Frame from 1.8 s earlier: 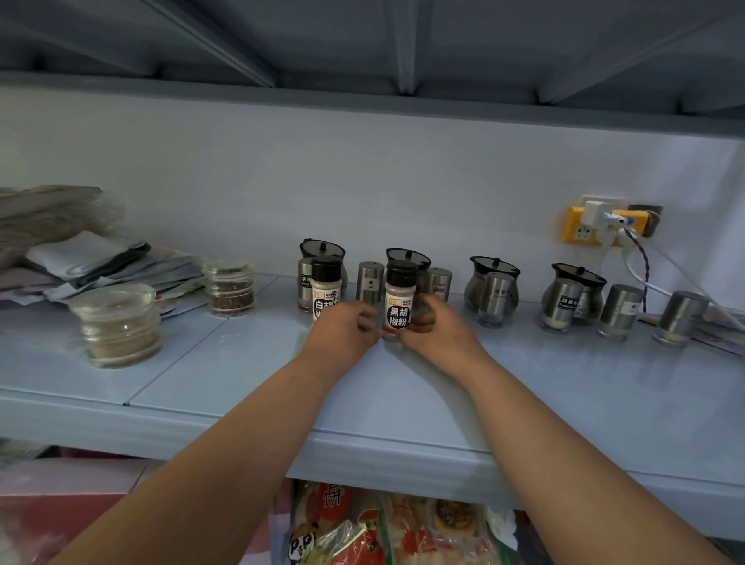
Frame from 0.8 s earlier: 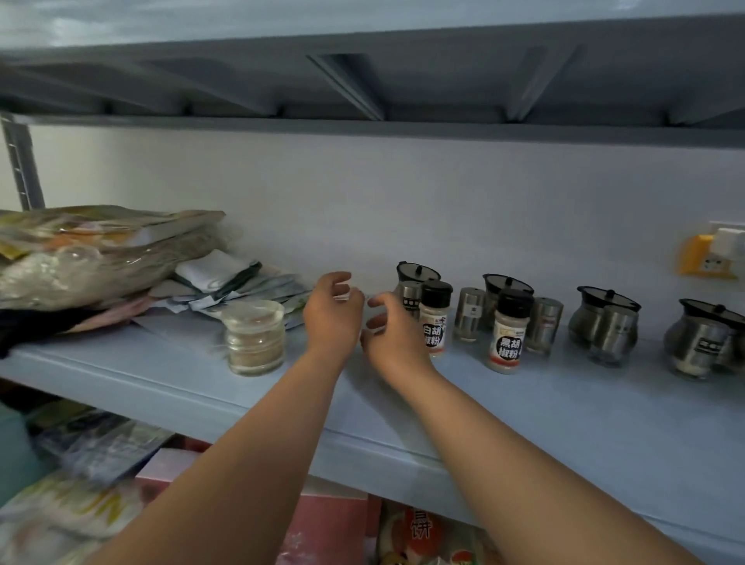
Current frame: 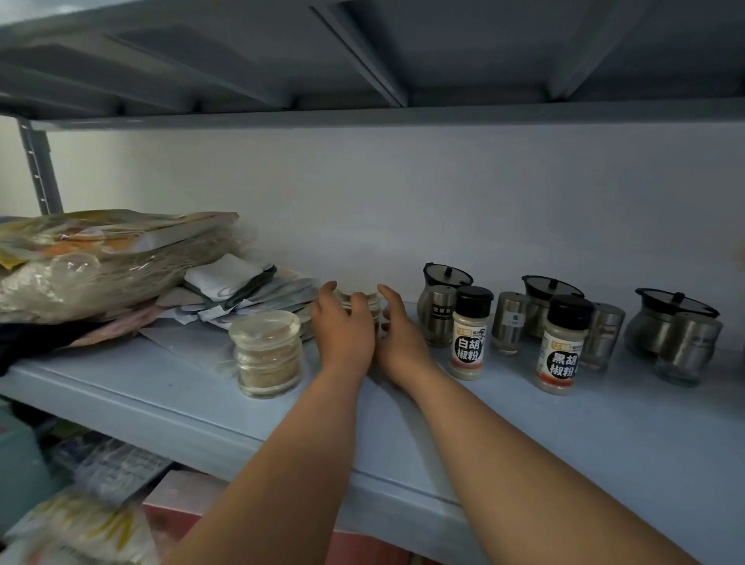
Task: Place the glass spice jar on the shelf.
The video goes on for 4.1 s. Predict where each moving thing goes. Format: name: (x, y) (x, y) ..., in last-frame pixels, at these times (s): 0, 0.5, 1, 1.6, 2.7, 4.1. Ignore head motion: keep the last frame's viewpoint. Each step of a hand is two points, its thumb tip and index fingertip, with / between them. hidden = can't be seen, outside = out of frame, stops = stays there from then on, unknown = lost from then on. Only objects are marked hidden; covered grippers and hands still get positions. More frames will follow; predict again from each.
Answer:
glass jar of dark brown spice: (367, 318) (366, 321) (371, 320) (383, 324) (537, 375) (696, 380)
left hand: (354, 292)/(335, 280) (340, 295)/(341, 288) (353, 290)/(369, 283) (364, 296)/(375, 282) (510, 343)/(519, 324) (689, 372)/(661, 332)
right hand: (353, 330)/(379, 280) (348, 333)/(377, 284) (359, 331)/(374, 286) (362, 333)/(382, 283) (481, 406)/(511, 324) (672, 395)/(688, 334)

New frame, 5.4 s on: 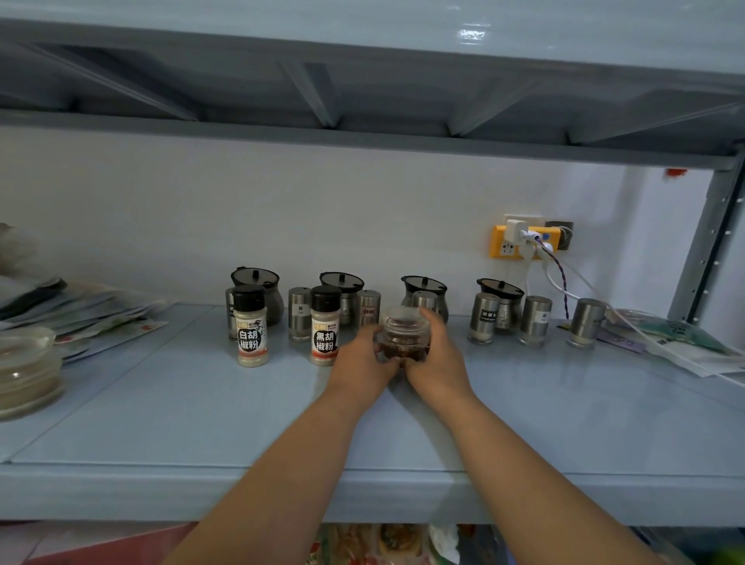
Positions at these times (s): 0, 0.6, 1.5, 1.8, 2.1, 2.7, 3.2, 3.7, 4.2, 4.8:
glass jar of beige powder: (24, 373) (24, 373) (24, 373) (24, 373) (24, 373) (24, 373) (23, 366) (33, 364) (34, 365) (91, 355)
left hand: (399, 358)/(385, 323) (398, 357)/(390, 327) (373, 332)/(377, 332) (329, 332)/(332, 332) (242, 339)/(246, 341) (17, 358)/(14, 363) outside (9, 366)/outside (23, 362)/outside (80, 356)/(56, 326)
right hand: (411, 359)/(410, 307) (408, 357)/(410, 306) (394, 347)/(421, 305) (353, 354)/(377, 316) (258, 365)/(292, 322) (9, 402)/(89, 334) outside/(30, 316) (8, 396)/(9, 325) (5, 395)/(18, 324) (51, 389)/(74, 318)

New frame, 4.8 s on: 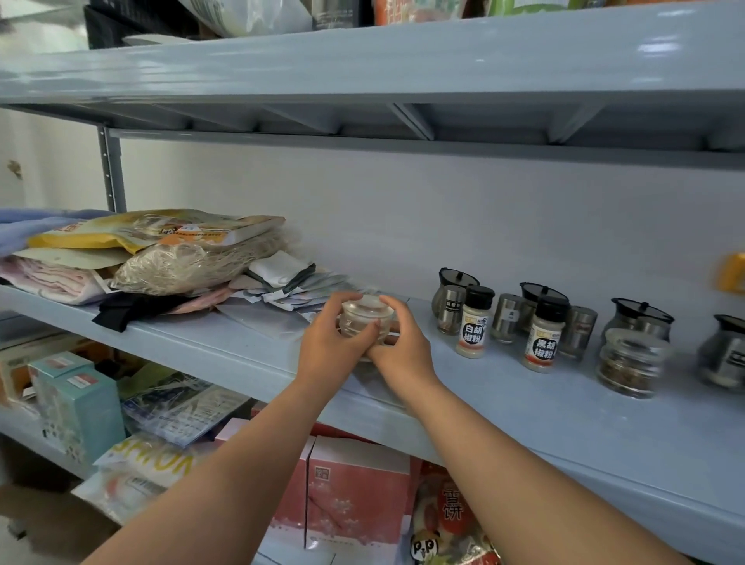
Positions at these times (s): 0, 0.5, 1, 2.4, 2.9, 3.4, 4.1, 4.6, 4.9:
glass jar of beige powder: (365, 323) (439, 334) (542, 348) outside outside stops
left hand: (379, 323)/(366, 298) (452, 334)/(439, 306) (559, 351)/(549, 320) outside outside outside/(735, 356) outside stops
right hand: (361, 343)/(374, 294) (429, 354)/(448, 302) (532, 373)/(554, 319) outside outside outside outside outside outside

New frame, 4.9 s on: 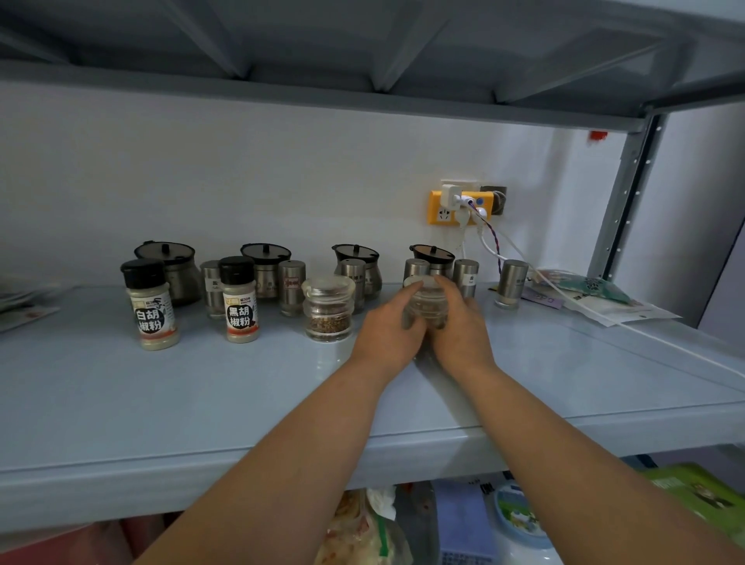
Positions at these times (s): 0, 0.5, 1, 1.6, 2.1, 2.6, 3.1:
left hand: (420, 315)/(422, 278) (414, 307)/(418, 290) (339, 287)/(328, 273) (228, 311)/(196, 292) (235, 320)/(226, 305) stops
right hand: (427, 314)/(431, 271) (419, 311)/(438, 267) (354, 291)/(357, 298) (225, 326)/(243, 301) (230, 334)/(237, 306) stops

